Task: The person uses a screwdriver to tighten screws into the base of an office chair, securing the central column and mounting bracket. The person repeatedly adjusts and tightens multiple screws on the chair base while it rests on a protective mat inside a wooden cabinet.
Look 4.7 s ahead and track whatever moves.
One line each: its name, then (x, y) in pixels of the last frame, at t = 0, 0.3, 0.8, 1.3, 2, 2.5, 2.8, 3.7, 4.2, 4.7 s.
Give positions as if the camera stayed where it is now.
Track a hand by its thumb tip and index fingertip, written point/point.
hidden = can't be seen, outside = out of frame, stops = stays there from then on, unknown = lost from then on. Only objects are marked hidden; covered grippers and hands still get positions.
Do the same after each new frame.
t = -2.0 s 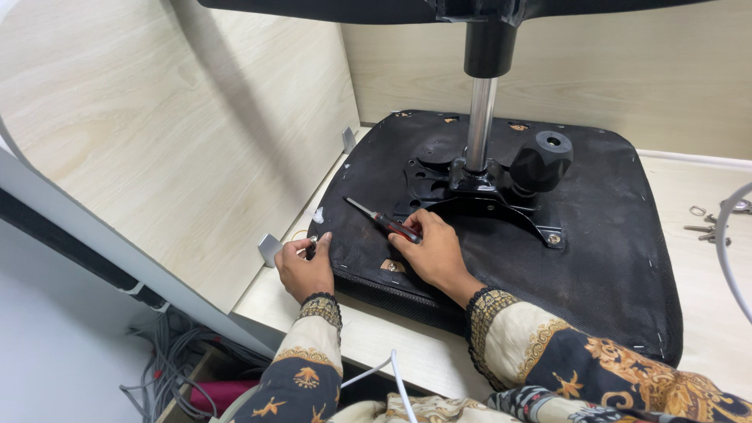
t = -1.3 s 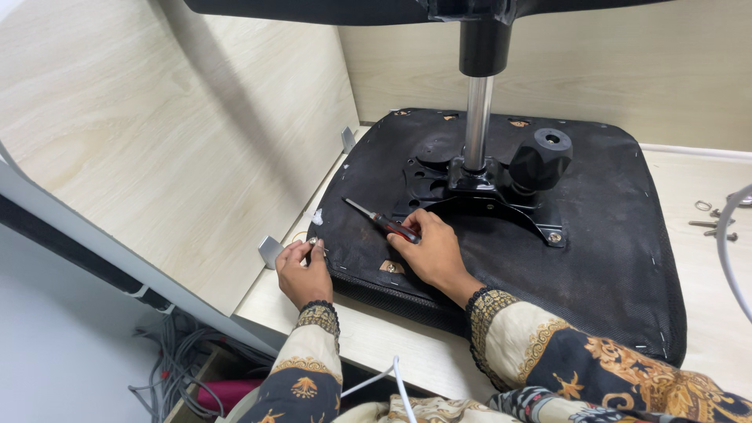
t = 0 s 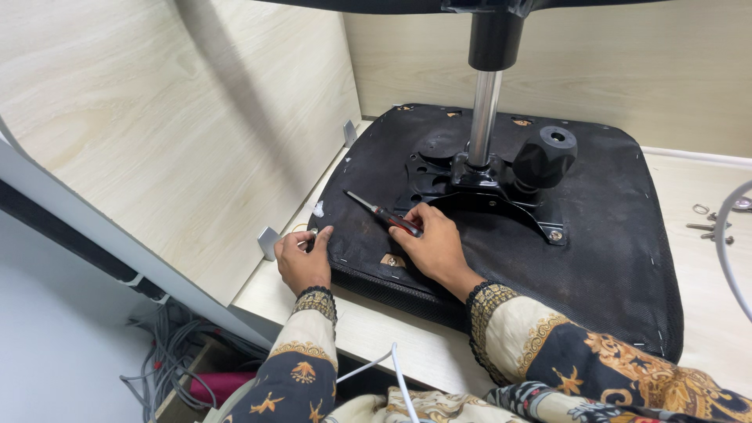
screwdriver with black and red handle: (385, 215) (385, 216) (384, 215) (384, 216) (387, 214) (393, 214) (450, 210) (509, 196) (510, 194) (620, 199)
silver screw: (314, 231) (313, 232) (312, 230) (311, 231) (314, 225) (363, 199) (434, 202) (437, 206) (435, 195) (435, 197)
left hand: (329, 230)/(314, 239) (321, 235)/(314, 241) (321, 234)/(314, 241) (320, 233)/(313, 239) (331, 228)/(315, 241) (372, 198)/(367, 202) (435, 206)/(440, 199) (438, 209)/(441, 206) (438, 196)/(438, 198) (439, 199)/(439, 199)
right hand: (394, 231)/(409, 225) (393, 231)/(409, 225) (393, 230)/(408, 225) (393, 231)/(408, 225) (395, 230)/(410, 223) (405, 224)/(418, 220) (466, 233)/(472, 207) (520, 214)/(528, 205) (516, 211)/(532, 205) (586, 221)/(615, 221)

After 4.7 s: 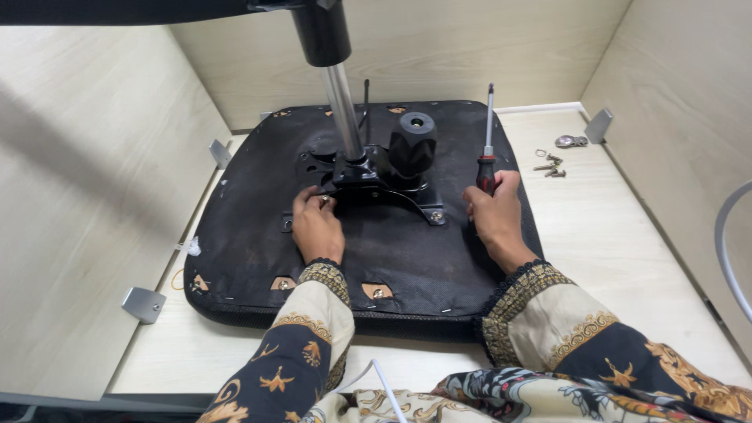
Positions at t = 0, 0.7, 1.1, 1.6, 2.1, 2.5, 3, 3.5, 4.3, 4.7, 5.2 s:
screwdriver with black and red handle: (486, 162) (491, 153) (489, 145) (476, 147) (445, 141) (442, 137) (429, 138) (408, 158) (396, 159) (408, 154) (415, 139)
silver screw: (324, 200) (412, 196) hidden hidden hidden hidden hidden hidden hidden hidden hidden
left hand: (328, 200)/(329, 200) (415, 199)/(417, 197) (446, 223)/(430, 210) (444, 220)/(429, 209) (443, 222)/(427, 210) (446, 221)/(429, 207) (442, 212)/(432, 206) (442, 215)/(426, 214) (440, 217)/(424, 221) (441, 217)/(430, 220) (435, 212)/(423, 220)
right hand: (464, 190)/(488, 183) (504, 159)/(514, 145) (495, 110)/(509, 114) (470, 111)/(483, 108) (424, 132)/(430, 99) (431, 136)/(421, 103) (406, 119)/(415, 119) (374, 129)/(394, 162) (368, 132)/(372, 160) (363, 122)/(375, 143) (379, 102)/(388, 122)

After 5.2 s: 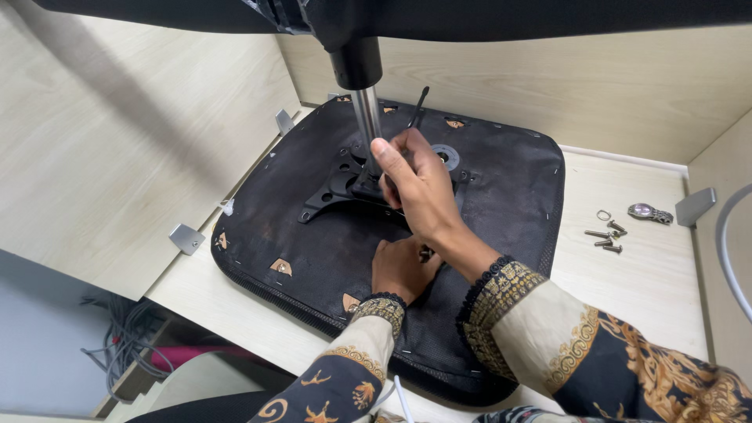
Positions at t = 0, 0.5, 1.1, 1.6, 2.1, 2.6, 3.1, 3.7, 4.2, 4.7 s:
screwdriver with black and red handle: (409, 190) (404, 205) (423, 187) (411, 196) (408, 187) (406, 208) (411, 194) (401, 197) (412, 179) (402, 182)
right hand: (378, 147)/(390, 165) (356, 165)/(373, 182) (396, 132)/(401, 161) (379, 143)/(388, 172) (398, 133)/(390, 162) (368, 157)/(375, 187) (404, 143)/(391, 166) (382, 149)/(373, 163) (377, 164)/(410, 153) (376, 167)/(396, 154)

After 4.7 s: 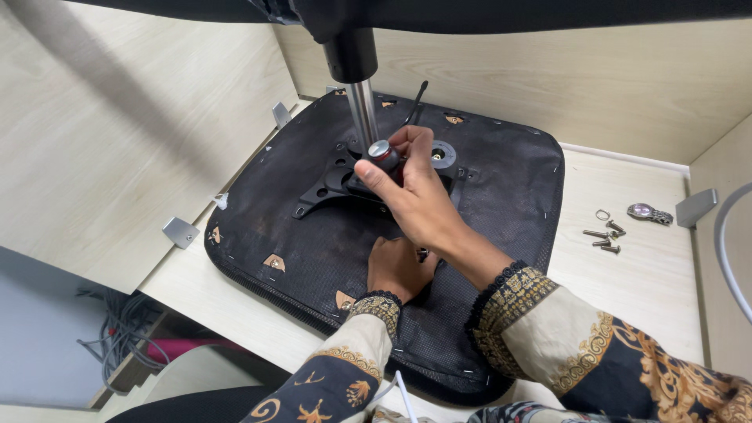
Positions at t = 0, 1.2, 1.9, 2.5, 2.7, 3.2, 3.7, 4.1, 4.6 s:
screwdriver with black and red handle: (394, 176) (386, 182) (388, 189) (393, 181) (394, 178) (385, 178) (367, 202) (365, 194) (380, 195)
left hand: (436, 255)/(418, 262) (434, 255)/(418, 255) (432, 255)/(418, 254) (436, 259)/(422, 257) (437, 267)/(419, 262) (429, 260)/(419, 262) (427, 264)/(412, 261) (429, 262)/(415, 247) (427, 254)/(414, 238)
right hand: (367, 162)/(388, 148) (360, 180)/(378, 157) (360, 202)/(397, 177) (376, 189)/(386, 169) (392, 175)/(394, 152) (391, 174)/(387, 159) (368, 181)/(359, 201) (342, 198)/(355, 201) (362, 205)/(371, 195)

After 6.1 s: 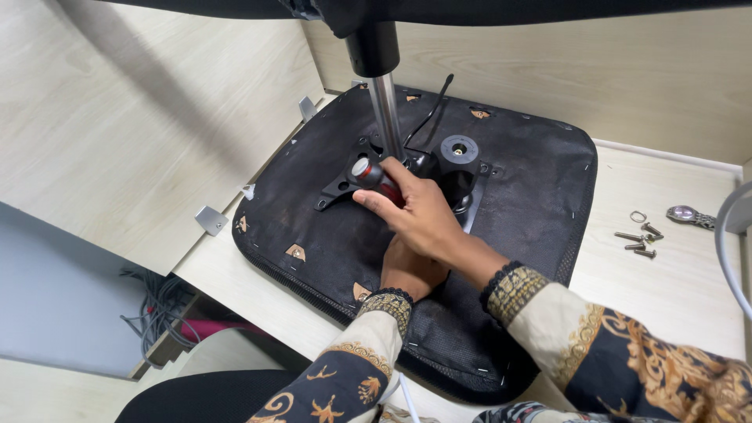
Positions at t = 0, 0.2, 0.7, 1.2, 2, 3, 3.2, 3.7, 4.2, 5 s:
screwdriver with black and red handle: (385, 189) (404, 178) (400, 182) (395, 164) (375, 190) (412, 163) (431, 163) (487, 186) (464, 256) (479, 237)
left hand: (446, 247)/(437, 225) (452, 245)/(439, 220) (454, 252)/(438, 249) (449, 246)/(440, 235) (451, 249)/(434, 238) (464, 246)/(443, 239) (464, 248)/(441, 246) (467, 245)/(450, 242) (460, 254)/(453, 235) (454, 248)/(460, 236)
right hand: (361, 196)/(374, 186) (383, 177)/(399, 151) (365, 189)/(374, 189) (383, 165)/(400, 154) (349, 207)/(362, 210) (382, 167)/(396, 158) (393, 156)/(404, 154) (456, 165)/(476, 182) (441, 255)/(455, 241) (477, 264)/(473, 233)

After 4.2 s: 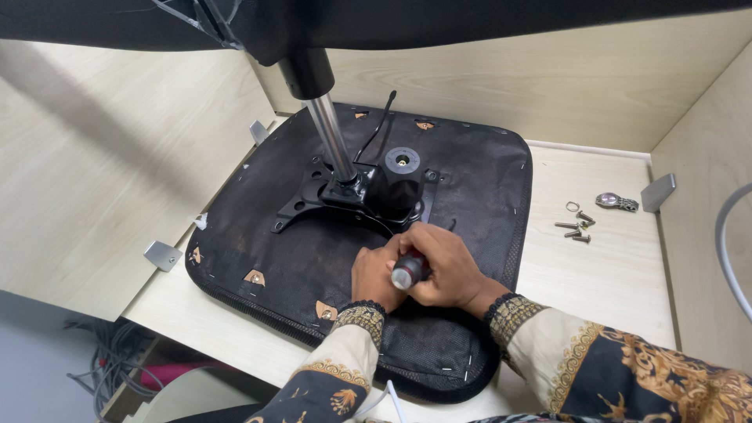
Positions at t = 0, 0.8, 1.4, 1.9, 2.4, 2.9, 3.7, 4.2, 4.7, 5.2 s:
screwdriver with black and red handle: (415, 264) (430, 244) (434, 251) stops
right hand: (394, 266)/(406, 251) (431, 270)/(424, 241) (416, 260)/(428, 251) (420, 257)/(429, 240) (416, 258)/(427, 243) stops

